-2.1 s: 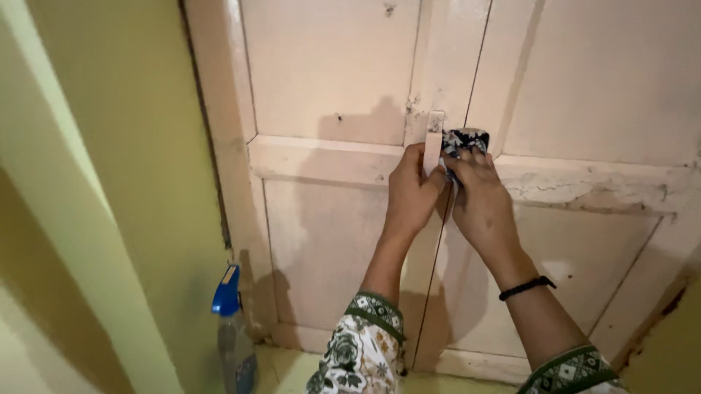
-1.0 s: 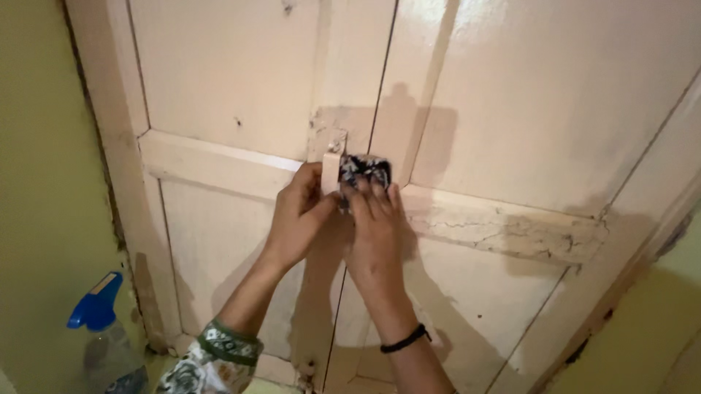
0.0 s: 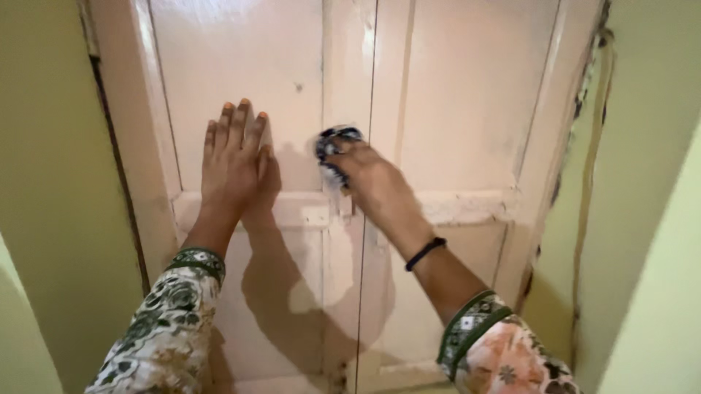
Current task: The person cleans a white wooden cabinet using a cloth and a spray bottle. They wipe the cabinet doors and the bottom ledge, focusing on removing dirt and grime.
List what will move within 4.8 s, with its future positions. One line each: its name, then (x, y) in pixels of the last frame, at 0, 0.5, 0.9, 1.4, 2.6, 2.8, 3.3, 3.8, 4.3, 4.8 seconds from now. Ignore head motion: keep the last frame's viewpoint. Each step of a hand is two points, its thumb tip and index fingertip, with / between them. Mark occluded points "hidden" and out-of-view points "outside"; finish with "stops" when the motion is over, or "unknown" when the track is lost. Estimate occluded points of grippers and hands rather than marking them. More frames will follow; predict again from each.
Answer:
black and white patterned cloth: (337, 150) (272, 153) (291, 160) (419, 223) (433, 242) (468, 198) (451, 349) outside outside outside
left hand: (265, 149)/(259, 113) (238, 134)/(237, 95) (254, 123)/(230, 93) (352, 209)/(346, 171) (368, 221)/(388, 194) (369, 222)/(391, 195) (369, 219)/(397, 192) outside outside outside
right hand: (352, 189)/(334, 160) (292, 174)/(268, 148) (301, 186)/(291, 171) (435, 240)/(420, 226) (446, 261)/(431, 234) (448, 229)/(464, 194) (452, 382)/(449, 352) outside outside outside

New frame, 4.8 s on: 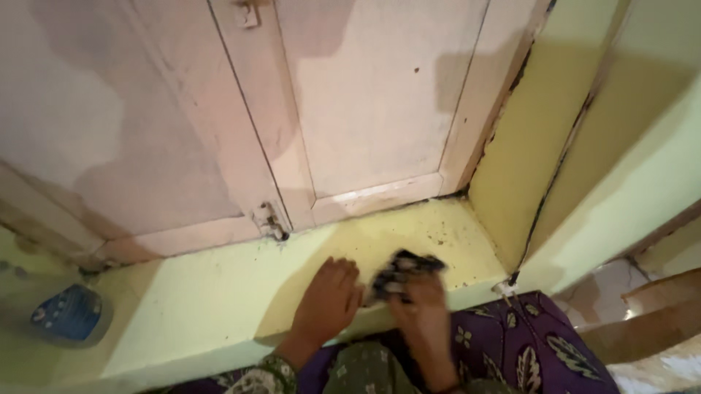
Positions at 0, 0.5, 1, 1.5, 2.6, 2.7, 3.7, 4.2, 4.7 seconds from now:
black and white patterned cloth: (404, 274) (387, 262) (468, 278) (410, 282) (450, 288) (421, 287) (375, 297) (392, 293) (489, 287)
right hand: (393, 294)/(402, 287) (366, 286)/(373, 269) (445, 289)/(456, 277) (409, 310)/(404, 294) (444, 301)/(448, 287) (419, 306)/(421, 289) (369, 320)/(375, 313) (383, 314)/(390, 306) (480, 294)/(486, 291)

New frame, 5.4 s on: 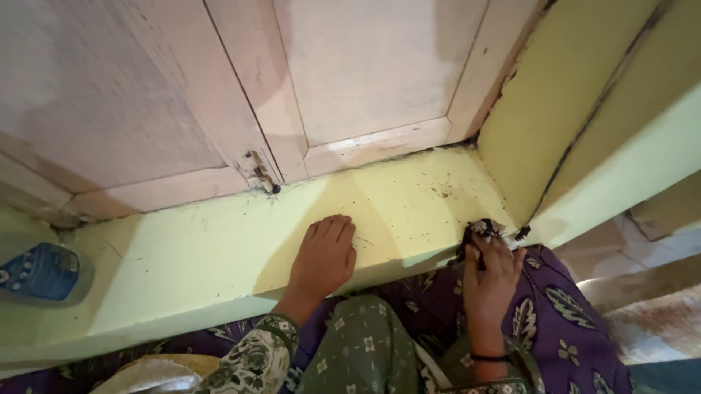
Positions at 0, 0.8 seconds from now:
black and white patterned cloth: (483, 235) (456, 238)
right hand: (471, 248)/(478, 240) (439, 248)/(444, 244)

